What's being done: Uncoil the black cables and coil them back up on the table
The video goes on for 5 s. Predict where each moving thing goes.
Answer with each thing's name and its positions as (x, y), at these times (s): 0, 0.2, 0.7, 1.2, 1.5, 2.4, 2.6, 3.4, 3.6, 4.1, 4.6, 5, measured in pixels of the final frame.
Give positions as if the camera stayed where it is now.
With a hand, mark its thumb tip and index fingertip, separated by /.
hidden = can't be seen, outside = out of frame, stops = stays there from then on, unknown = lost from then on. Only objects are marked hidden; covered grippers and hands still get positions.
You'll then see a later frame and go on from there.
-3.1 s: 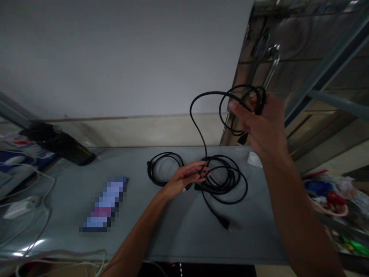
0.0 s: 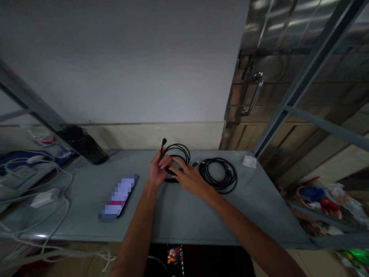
black cable: (176, 155) (177, 155) (179, 153) (175, 163) (175, 166) (174, 166) (175, 165) (170, 166) stops
black cable: (219, 175) (219, 175) (219, 175) (219, 175) (219, 175) (219, 175) (219, 175) (219, 175) (219, 175) (219, 172) (226, 151) (216, 115)
left hand: (163, 149)/(166, 149) (167, 151)/(170, 146) (169, 154)/(173, 152) (164, 160)/(160, 152) (163, 165)/(164, 157) (168, 155)/(167, 155) (166, 152)/(166, 152) (171, 154)/(171, 154) (171, 155)/(171, 155) (195, 174)/(194, 166) (195, 175)/(191, 166) (192, 170)/(189, 161)
right hand: (177, 175)/(169, 167) (175, 178)/(173, 167) (181, 176)/(179, 173) (180, 179)/(179, 175) (176, 186)/(179, 176) (178, 184)/(178, 179) (177, 184)/(178, 179) (194, 178)/(195, 173) (210, 191)/(213, 175) (216, 187)/(214, 181) (235, 147)/(232, 150) (237, 105)/(228, 117)

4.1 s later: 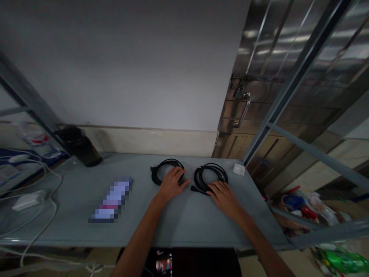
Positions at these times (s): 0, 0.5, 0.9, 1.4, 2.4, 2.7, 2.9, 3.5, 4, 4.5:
black cable: (212, 178) (218, 158) (211, 128) (171, 156) (187, 153) (210, 141) (213, 142) (212, 146) (189, 153) (175, 163)
left hand: (189, 179)/(188, 171) (189, 181)/(186, 171) (187, 174)/(184, 167) (158, 159)/(168, 162) (159, 162)/(166, 162) (159, 164)/(165, 162) (159, 164)/(165, 162) (159, 164)/(165, 162) (159, 163)/(166, 160) (159, 159)/(167, 159)
right hand: (208, 192)/(207, 187) (226, 155)/(223, 157) (227, 121)/(221, 130) (165, 159)/(166, 160) (212, 123)/(206, 129) (278, 114)/(264, 116) (299, 117)/(282, 117) (291, 114)/(274, 116) (210, 128)/(203, 134) (170, 181)/(166, 178)

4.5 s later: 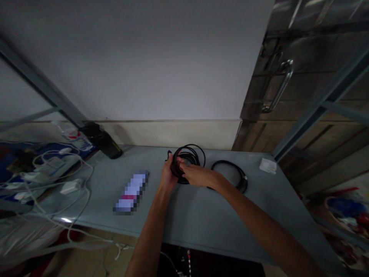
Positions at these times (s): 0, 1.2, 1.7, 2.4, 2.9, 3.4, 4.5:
black cable: (188, 158) (185, 155) (187, 165) (188, 166) (187, 167) (188, 165) hidden
black cable: (229, 176) (229, 176) (229, 176) (229, 176) (230, 167) (230, 158) (190, 146)
left hand: (171, 153)/(179, 153) (176, 156)/(173, 154) (177, 164)/(173, 155) (174, 161)/(173, 157) (170, 160)/(171, 156) (177, 159)/(177, 157) (184, 166)/(192, 161)
right hand: (183, 176)/(179, 173) (188, 175)/(188, 176) (193, 176)/(190, 175) (211, 185)/(212, 171) unknown

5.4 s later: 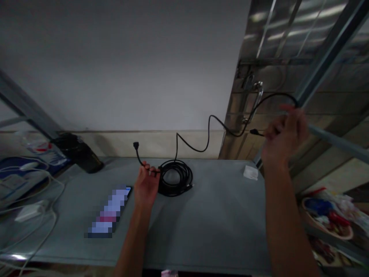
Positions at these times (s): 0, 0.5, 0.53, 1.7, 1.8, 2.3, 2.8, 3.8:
black cable: (209, 135) (230, 135) (230, 135) (174, 163) (171, 165) (168, 165) (167, 162) (165, 172)
left hand: (145, 166)/(145, 163) (142, 167)/(141, 164) (142, 167)/(141, 164) (161, 167)/(164, 165) (162, 167)/(165, 164) (162, 167)/(164, 165) (159, 167)/(158, 166) (159, 170)/(157, 172)
right hand: (301, 107)/(279, 110) outside outside (169, 171)/(168, 166) (169, 174)/(167, 168) (165, 183)/(163, 172) (174, 177)/(167, 171) (167, 189)/(174, 184)

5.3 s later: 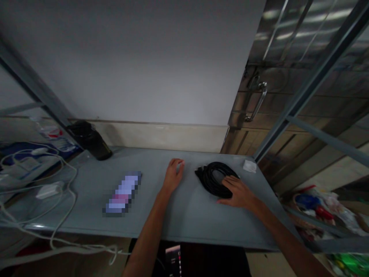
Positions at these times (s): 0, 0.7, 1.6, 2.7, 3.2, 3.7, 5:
coiled black cable bundle: (218, 179) (226, 173) stops
right hand: (217, 198)/(220, 184) (253, 172)/(249, 179) unknown

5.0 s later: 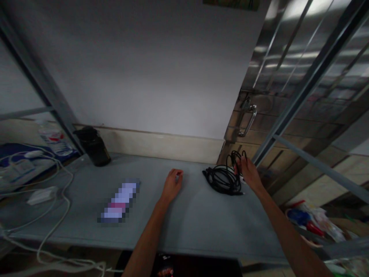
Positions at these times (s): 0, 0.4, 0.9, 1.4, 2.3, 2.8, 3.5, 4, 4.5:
black cable: (235, 165) (237, 160) (257, 136) (240, 116) (189, 180) (203, 166) (204, 181) (177, 176) (184, 178)
left hand: (182, 173)/(184, 173) (182, 174)/(184, 174) (183, 174)/(184, 174) (191, 193)/(203, 185) (160, 164)/(168, 163) (151, 165)/(157, 162) (153, 165)/(159, 163) (163, 165)/(166, 166) (181, 171)/(176, 169)
right hand: (242, 156)/(236, 163) (239, 151)/(237, 157) (337, 53)/(310, 82) outside/(279, 33) (225, 187)/(220, 193) unknown

